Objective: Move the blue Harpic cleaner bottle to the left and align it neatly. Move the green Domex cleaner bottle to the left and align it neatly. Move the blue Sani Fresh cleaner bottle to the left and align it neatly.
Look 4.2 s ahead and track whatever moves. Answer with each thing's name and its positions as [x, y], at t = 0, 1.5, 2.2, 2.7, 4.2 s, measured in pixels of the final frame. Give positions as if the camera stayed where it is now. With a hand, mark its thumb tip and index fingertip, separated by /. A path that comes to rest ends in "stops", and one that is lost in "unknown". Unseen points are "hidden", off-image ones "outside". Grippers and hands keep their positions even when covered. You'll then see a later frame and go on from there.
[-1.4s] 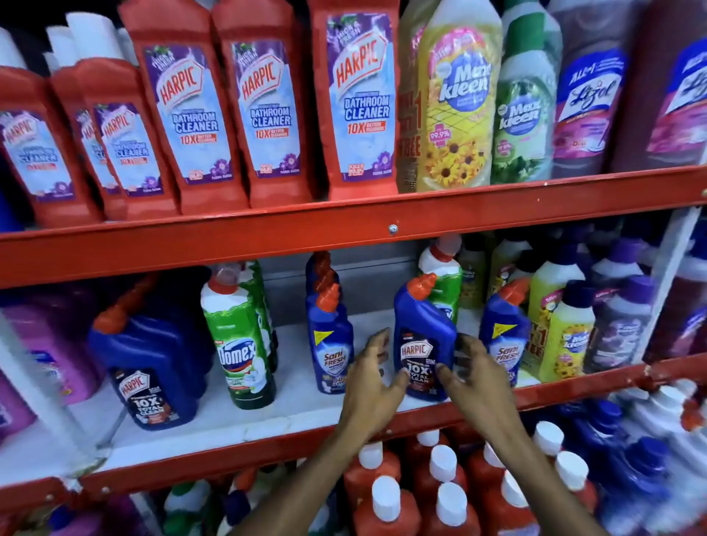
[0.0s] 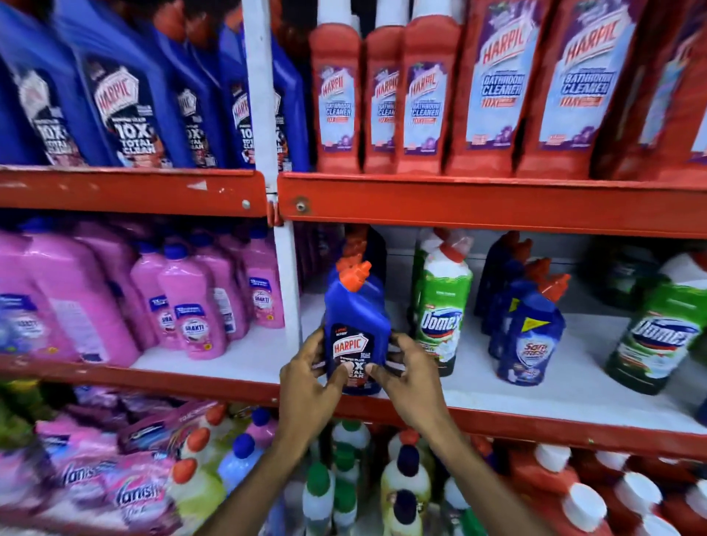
green Domex cleaner bottle: [657, 326] [657, 326] [642, 337] [460, 318] [453, 330]
left hand: [344, 371]/[338, 329] [629, 345]/[624, 315] [623, 375]/[624, 333] [454, 362]/[451, 323] outside
right hand: [369, 368]/[378, 334] [679, 366]/outside [665, 380]/[665, 348] [481, 358]/[477, 328] outside

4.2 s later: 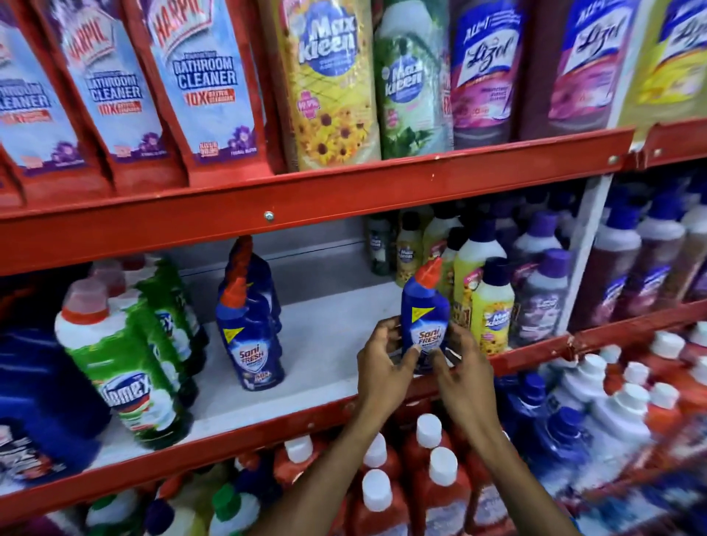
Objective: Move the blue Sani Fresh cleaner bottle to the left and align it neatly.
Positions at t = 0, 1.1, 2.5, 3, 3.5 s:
blue Harpic cleaner bottle: [31, 433] [31, 433] [31, 433] [31, 433] [16, 412]
blue Sani Fresh cleaner bottle: [425, 319] [243, 365] stops
left hand: [414, 350]/[407, 321] [229, 399]/[210, 366] [138, 426]/[120, 396] [16, 470]/outside [6, 456]/outside
right hand: [435, 351]/[440, 321] [257, 389]/[272, 353] [152, 426]/[146, 379] [110, 450]/[102, 411] [36, 473]/[42, 416]

